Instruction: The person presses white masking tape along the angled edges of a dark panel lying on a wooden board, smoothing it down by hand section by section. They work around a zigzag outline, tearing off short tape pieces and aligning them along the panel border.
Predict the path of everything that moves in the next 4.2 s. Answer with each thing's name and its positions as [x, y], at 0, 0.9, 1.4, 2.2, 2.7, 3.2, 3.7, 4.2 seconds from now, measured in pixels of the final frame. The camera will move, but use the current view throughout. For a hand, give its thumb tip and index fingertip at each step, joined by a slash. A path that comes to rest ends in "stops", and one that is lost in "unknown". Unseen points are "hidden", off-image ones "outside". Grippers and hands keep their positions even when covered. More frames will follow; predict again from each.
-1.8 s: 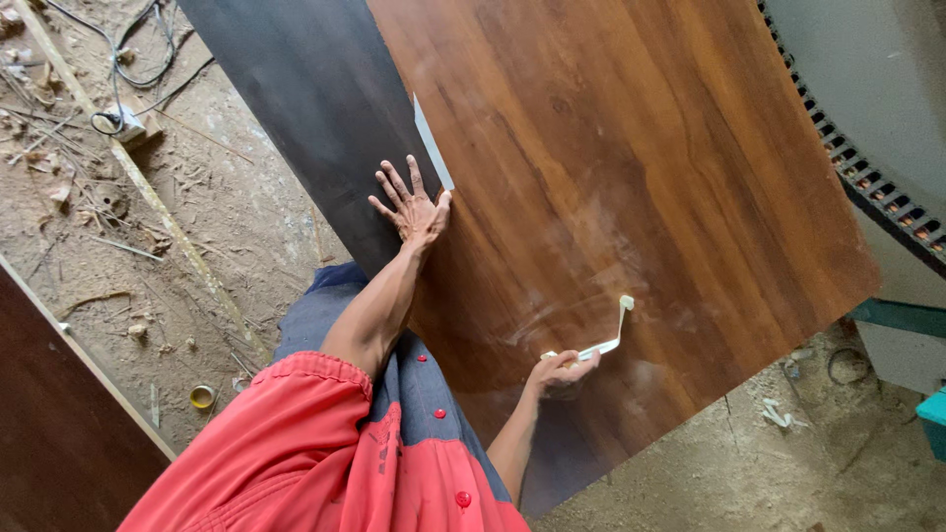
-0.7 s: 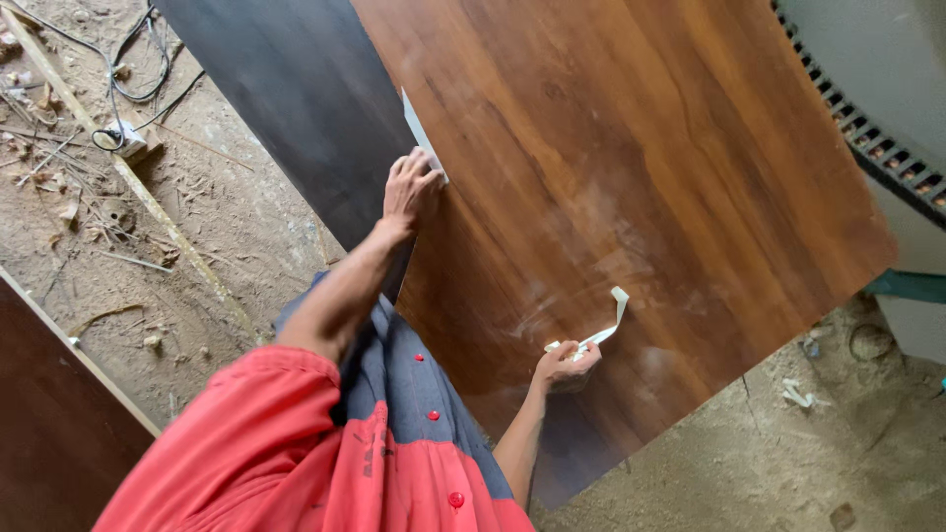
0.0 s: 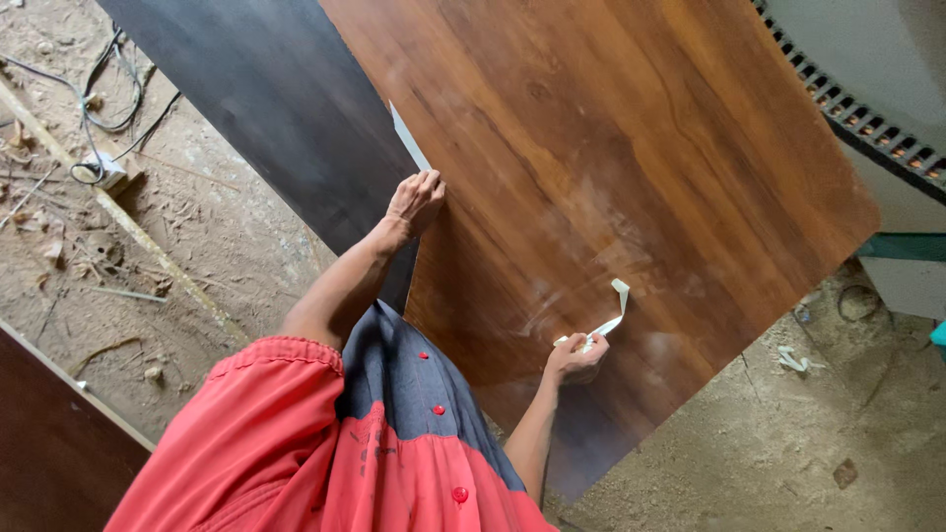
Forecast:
crumpled wad of white masking tape: [594, 335] [608, 329] [603, 324] [566, 293] [583, 326] [480, 309] [466, 190] [468, 204]
left hand: [435, 193]/[436, 189] [458, 191]/[458, 187] [446, 184]/[444, 184] [441, 178]/[440, 179] [440, 186]/[438, 182] [450, 177]/[442, 160] [446, 171]/[444, 164] [451, 193]/[447, 169]
right hand: [583, 335]/[595, 335] [595, 323]/[618, 319] [589, 325]/[599, 316] [556, 282]/[559, 274] [576, 326]/[587, 310] [485, 289]/[486, 291] [452, 182]/[450, 169] [445, 175]/[448, 168]

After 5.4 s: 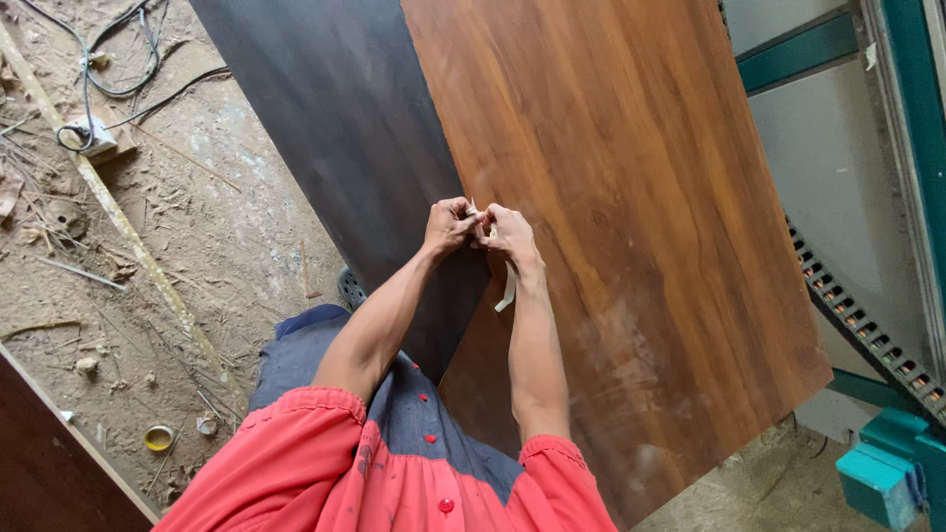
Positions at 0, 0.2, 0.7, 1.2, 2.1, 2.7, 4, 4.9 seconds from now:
crumpled wad of white masking tape: [497, 248] [495, 245] [494, 228] [494, 221] [481, 208] [462, 205] [36, 232] [72, 403]
left hand: [486, 209]/[477, 217] [479, 198]/[475, 205] [476, 227]/[477, 207] [477, 205]/[478, 195] [446, 228]/[442, 203] [416, 260]/[414, 250] [33, 216]/[59, 213] [97, 367]/[96, 366]
right hand: [467, 234]/[484, 221] [468, 220]/[475, 219] [467, 201]/[479, 206] [469, 228]/[477, 204] [477, 176]/[477, 174] [484, 176]/[470, 172] [91, 239]/[36, 214] [49, 445]/[62, 425]

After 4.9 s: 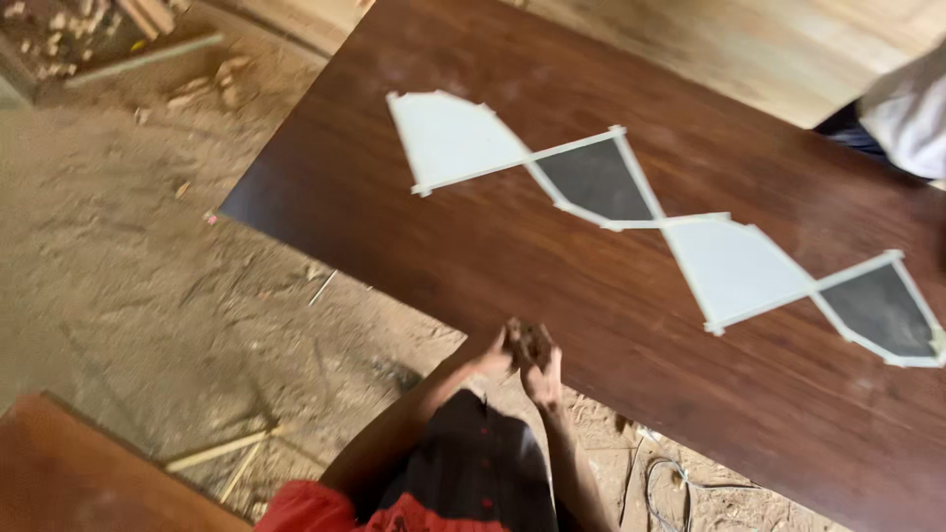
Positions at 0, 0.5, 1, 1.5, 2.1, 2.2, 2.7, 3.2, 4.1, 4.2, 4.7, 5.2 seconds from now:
crumpled wad of white masking tape: [523, 340] [510, 276] [477, 280] hidden hidden hidden hidden hidden hidden hidden hidden hidden
left hand: [527, 358]/[529, 354] [478, 271]/[487, 283] [399, 128]/[399, 126] [408, 138]/[390, 99] [411, 158]/[394, 105] [412, 159]/[396, 107] [415, 164]/[398, 113] stops
right hand: [512, 330]/[517, 334] [520, 262]/[518, 268] [471, 275]/[473, 273] [458, 243]/[469, 241] [404, 130]/[402, 117] [406, 134]/[403, 118] [419, 131]/[415, 117] [414, 133]/[408, 118] [411, 149]/[406, 122] [410, 149]/[407, 123] [416, 139]/[410, 120] [413, 137]/[410, 119]

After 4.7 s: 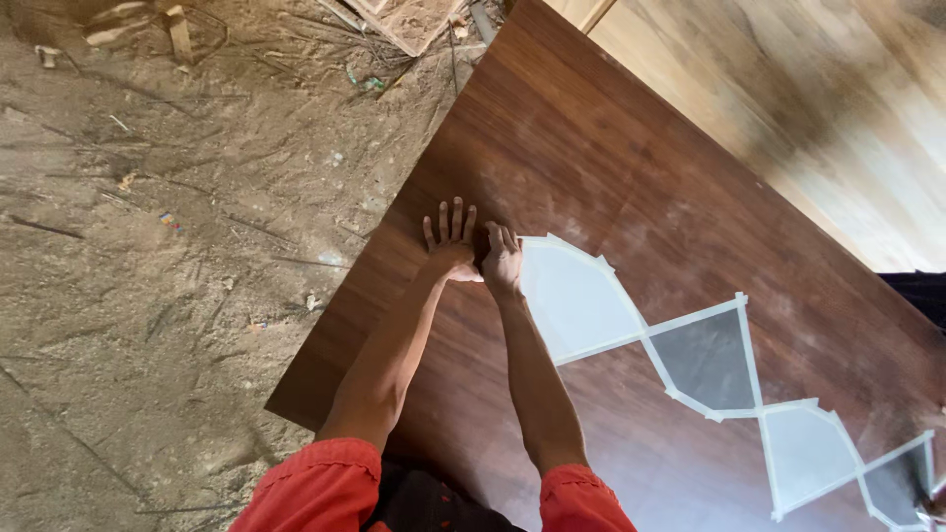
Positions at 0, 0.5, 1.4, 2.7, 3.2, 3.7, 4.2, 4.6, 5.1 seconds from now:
right hand: [491, 241]/[488, 218] [488, 241]/[488, 219] [488, 236]/[493, 232] [494, 238]/[494, 234] [486, 243]/[493, 234] [493, 242]/[493, 232] [484, 232]/[484, 231] [491, 237]/[487, 227] [492, 244]/[490, 243]

